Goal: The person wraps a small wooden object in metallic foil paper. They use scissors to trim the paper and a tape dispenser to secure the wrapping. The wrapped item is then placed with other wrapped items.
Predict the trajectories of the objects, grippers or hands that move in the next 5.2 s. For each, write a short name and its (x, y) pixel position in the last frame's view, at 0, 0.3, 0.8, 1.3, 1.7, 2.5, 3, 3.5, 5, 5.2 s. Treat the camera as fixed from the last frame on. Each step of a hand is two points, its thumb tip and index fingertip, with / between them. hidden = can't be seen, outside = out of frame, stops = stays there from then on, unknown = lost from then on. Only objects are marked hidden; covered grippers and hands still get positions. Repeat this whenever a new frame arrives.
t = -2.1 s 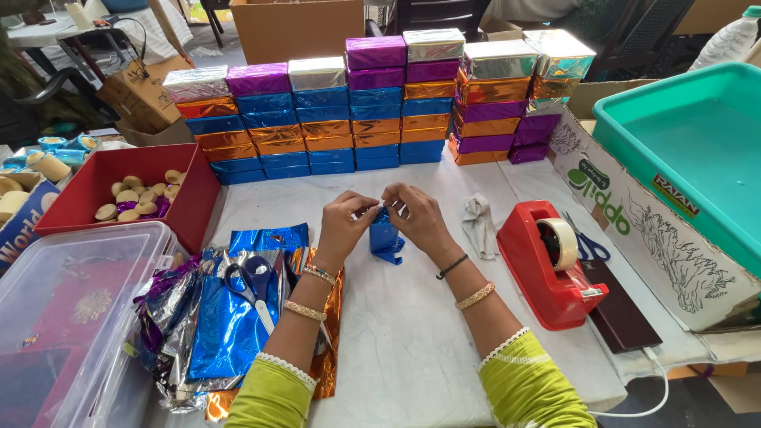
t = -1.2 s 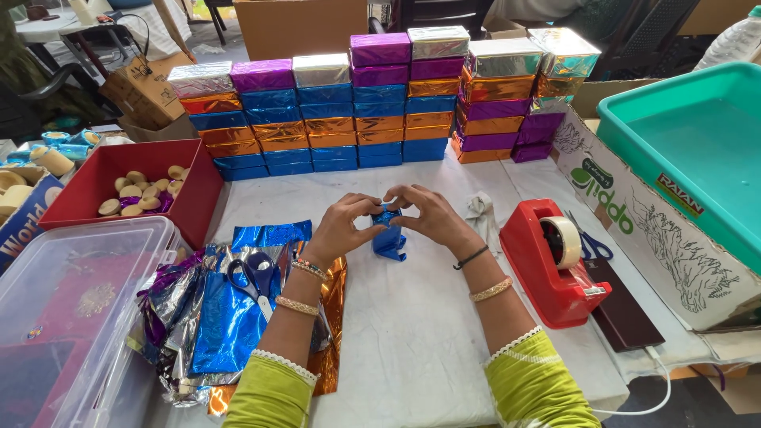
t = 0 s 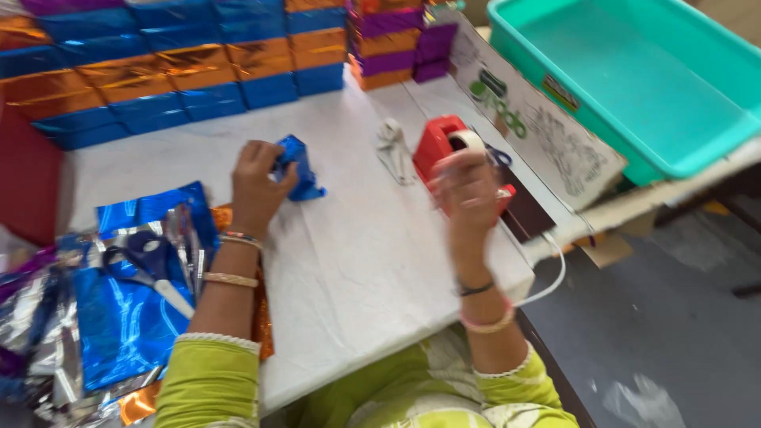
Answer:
dark maroon power bank: (523, 204) (523, 204) (525, 197) (528, 185) (513, 192) stops
strip of clear tape: hidden hidden hidden hidden hidden (497, 173) (503, 176) (509, 195) (298, 131) (300, 129)
right hand: (449, 166)/(448, 169) (371, 296)/(384, 297) (513, 227)/(549, 186) (534, 211)/(543, 175) (504, 169)/(509, 173) (508, 176)/(504, 180) (516, 180)/(517, 176) (516, 196)/(529, 190) (295, 131)/(300, 114) (296, 134)/(302, 116)

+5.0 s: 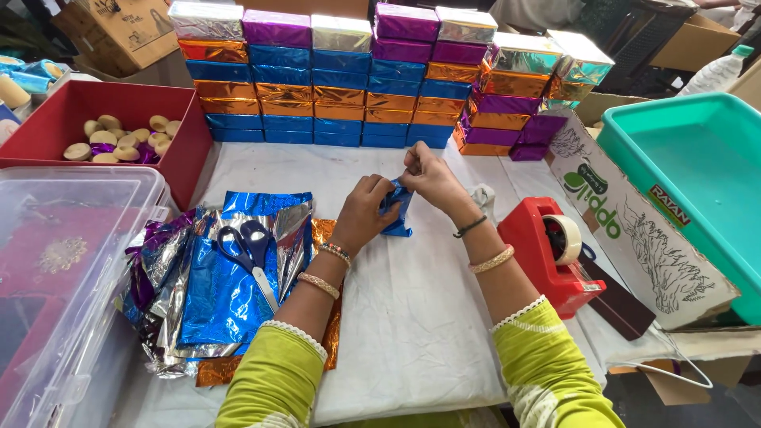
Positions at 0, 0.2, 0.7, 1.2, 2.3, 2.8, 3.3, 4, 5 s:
small box wrapped in blue foil: (396, 208) (397, 208) (397, 208) (397, 210) (378, 174) (411, 171) (424, 187) stops
left hand: (398, 204)/(392, 190) (399, 205)/(392, 189) (399, 205)/(393, 189) (400, 206)/(391, 185) (355, 169)/(345, 164) (393, 196)/(381, 172) (397, 196)/(392, 171) (407, 163)/(413, 155) (416, 156)/(413, 155)
right hand: (399, 178)/(409, 165) (399, 180)/(408, 167) (401, 176)/(411, 164) (399, 185)/(406, 173) (459, 168)/(426, 164) (430, 172)/(443, 129) (430, 193)/(426, 146) (429, 189)/(425, 150) (423, 177)/(421, 154)

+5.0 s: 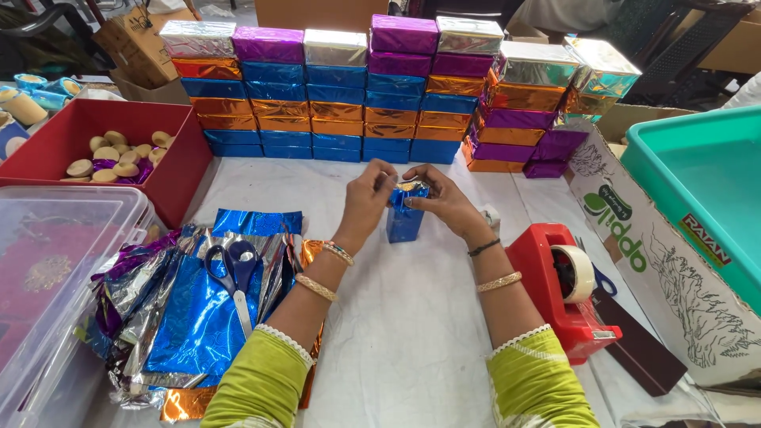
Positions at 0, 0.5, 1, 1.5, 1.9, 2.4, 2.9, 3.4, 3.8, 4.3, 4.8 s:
left hand: (398, 181)/(395, 180) (407, 201)/(395, 183) stops
right hand: (405, 204)/(404, 178) (406, 203)/(408, 179) (407, 207)/(407, 178) (407, 188)/(412, 174) (415, 198)/(424, 174) (418, 176)/(433, 161) (418, 189)/(436, 164) (421, 196)/(422, 172) (416, 195)/(415, 173) (407, 191)/(416, 173) (422, 201)/(407, 179)

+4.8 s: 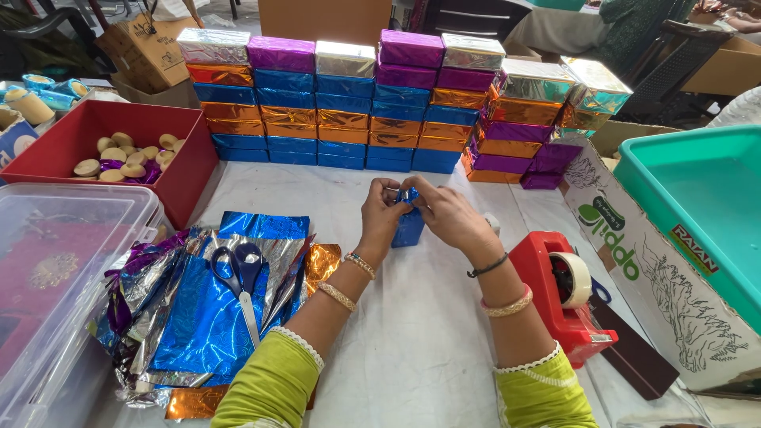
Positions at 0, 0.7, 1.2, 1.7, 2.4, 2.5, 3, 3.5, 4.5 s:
left hand: (410, 206)/(399, 187) (404, 201)/(397, 199) (402, 197)/(397, 191) (405, 198)/(396, 186) (407, 203)/(406, 182) (407, 207)/(410, 185) (407, 210)/(413, 190) (407, 210)/(411, 188) (410, 210)/(420, 197)
right hand: (424, 207)/(409, 186) (428, 204)/(408, 178) (427, 205)/(408, 178) (429, 205)/(408, 177) (427, 205)/(408, 176) (427, 202)/(410, 176) (419, 205)/(416, 172) (414, 204)/(415, 178) (427, 182)/(428, 169)

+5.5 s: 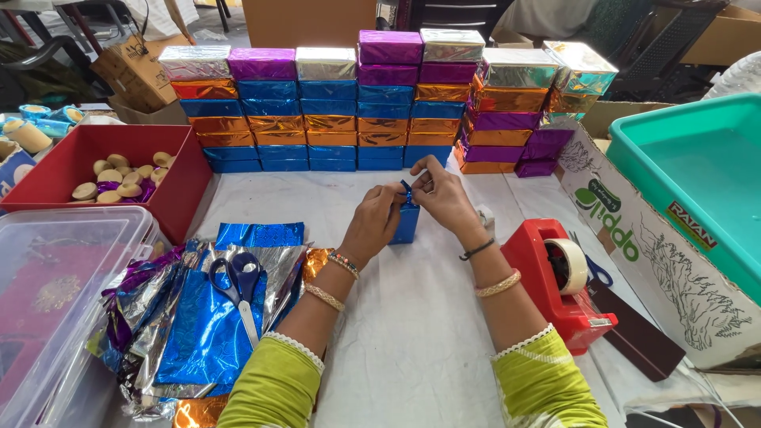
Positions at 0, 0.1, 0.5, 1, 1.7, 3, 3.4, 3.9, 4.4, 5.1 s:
left hand: (396, 205)/(402, 190) (396, 199)/(399, 184) (397, 194)/(394, 168) (398, 198)/(385, 176) (399, 194)/(398, 190) (394, 194)/(397, 191) (397, 195)/(397, 190) (393, 202)/(398, 198) (402, 219)/(398, 206) (406, 225)/(402, 199)
right hand: (413, 193)/(414, 175) (412, 187)/(414, 177) (410, 193)/(407, 176) (411, 193)/(407, 178) (409, 197)/(408, 179) (408, 197)/(409, 191) (409, 198)/(410, 194) (410, 203)/(411, 201) (416, 217)/(414, 206) (412, 217)/(411, 201)

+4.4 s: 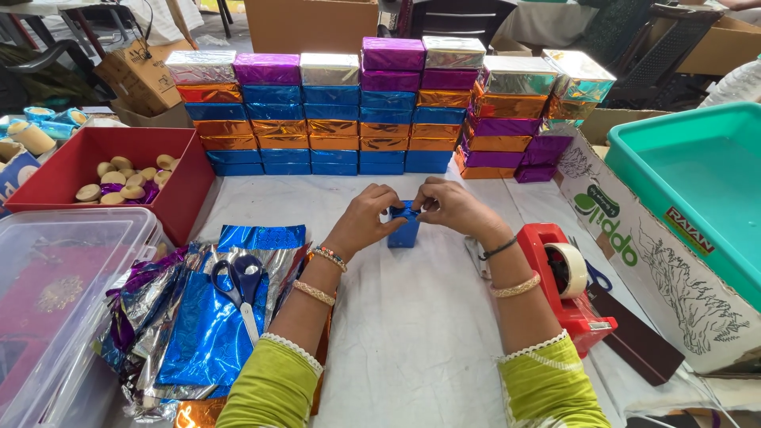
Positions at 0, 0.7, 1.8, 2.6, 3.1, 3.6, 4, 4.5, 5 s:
strip of clear tape: hidden hidden hidden hidden (589, 297) (602, 299) (603, 311) (602, 328) (576, 350)
right hand: (417, 220)/(416, 209) (414, 220)/(413, 204) (410, 223)/(408, 205) (604, 278)/(611, 281) (599, 304)/(604, 306) (619, 303)/(613, 307) (615, 317)/(634, 312) (610, 333)/(611, 332) (578, 350)/(579, 349)

